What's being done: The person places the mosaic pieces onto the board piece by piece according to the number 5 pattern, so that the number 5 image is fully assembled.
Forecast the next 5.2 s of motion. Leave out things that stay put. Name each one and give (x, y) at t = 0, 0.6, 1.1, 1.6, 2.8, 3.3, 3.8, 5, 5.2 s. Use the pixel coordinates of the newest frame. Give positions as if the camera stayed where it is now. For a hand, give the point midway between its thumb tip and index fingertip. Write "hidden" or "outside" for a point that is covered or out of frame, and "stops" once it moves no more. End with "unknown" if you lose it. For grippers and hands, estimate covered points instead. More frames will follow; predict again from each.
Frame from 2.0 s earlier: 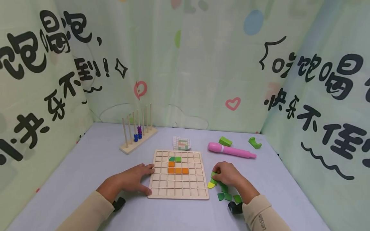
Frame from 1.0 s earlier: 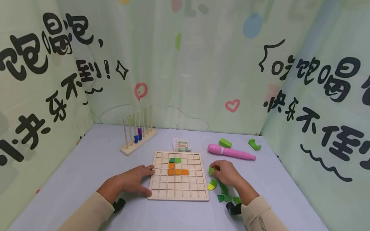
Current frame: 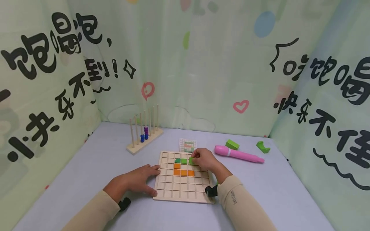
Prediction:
light green square tile: (220, 185) (220, 185) (220, 185) (220, 185) (219, 184) (215, 174) (202, 166) (197, 162) (197, 162)
right hand: (197, 158) (196, 159) (197, 159) (210, 169) (223, 182) (221, 171) (208, 163) (203, 159) (205, 160)

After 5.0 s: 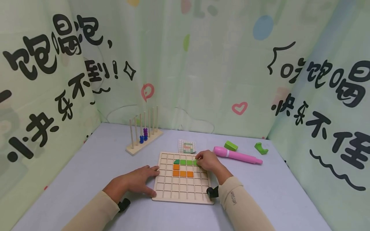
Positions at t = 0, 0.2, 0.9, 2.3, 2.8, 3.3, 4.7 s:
yellow quarter-circle tile: (216, 191) (216, 191) (216, 191) (217, 181) (209, 174) (197, 173) (196, 174)
right hand: (202, 160) (203, 161) (218, 184) (219, 181) (212, 174) (202, 172) (213, 169)

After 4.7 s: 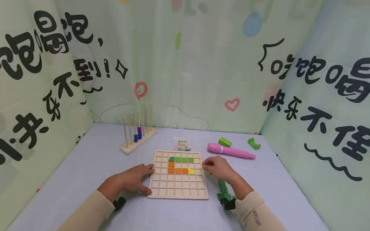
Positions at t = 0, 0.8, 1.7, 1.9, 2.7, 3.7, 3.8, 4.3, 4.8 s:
green square tile: hidden (221, 176) (222, 176) (221, 175) (194, 177) stops
right hand: (207, 166) (225, 173) (227, 175) (226, 172) (200, 173) (197, 174) (199, 174) (217, 175) (225, 181)

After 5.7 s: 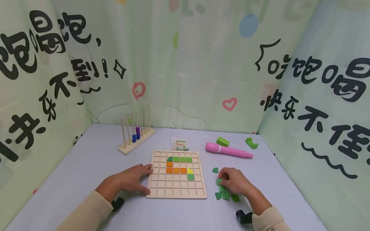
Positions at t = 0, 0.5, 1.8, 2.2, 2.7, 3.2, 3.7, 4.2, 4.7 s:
green square tile: (219, 182) (208, 182) (190, 184) stops
dark green quarter-circle tile: (215, 170) (215, 170) (215, 170) (215, 170) (215, 170) (215, 170) (218, 171) (213, 176) (195, 190)
right hand: (224, 179) (213, 178) (196, 182) (197, 180) (214, 168) (220, 169) (222, 171) (217, 174) (202, 185)

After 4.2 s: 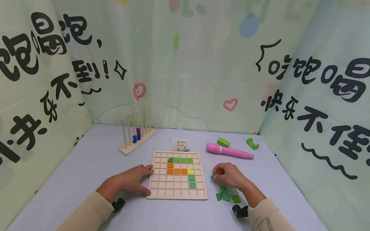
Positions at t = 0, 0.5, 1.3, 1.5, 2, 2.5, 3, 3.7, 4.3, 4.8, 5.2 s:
dark green quarter-circle tile: (213, 176) (196, 190) (192, 192) stops
green square tile: (223, 189) (223, 189) (223, 189) (223, 189) (223, 189) (223, 189) (223, 190) (213, 188) (189, 189) (185, 192) (184, 192)
right hand: (218, 175) (202, 186) (198, 190) (198, 189) (207, 181) (224, 185) (227, 187) (217, 185) (195, 186) (190, 189) (189, 189)

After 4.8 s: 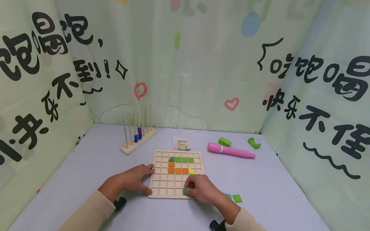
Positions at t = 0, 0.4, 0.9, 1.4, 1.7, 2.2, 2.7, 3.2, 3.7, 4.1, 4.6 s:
green square tile: (228, 196) (228, 196) (228, 196) (228, 196) (228, 196) (228, 195) (214, 184) (189, 187) (179, 191) stops
right hand: (191, 189) (190, 189) (203, 186) (225, 192) (230, 195) (230, 194) (218, 182) (195, 184) (184, 188) stops

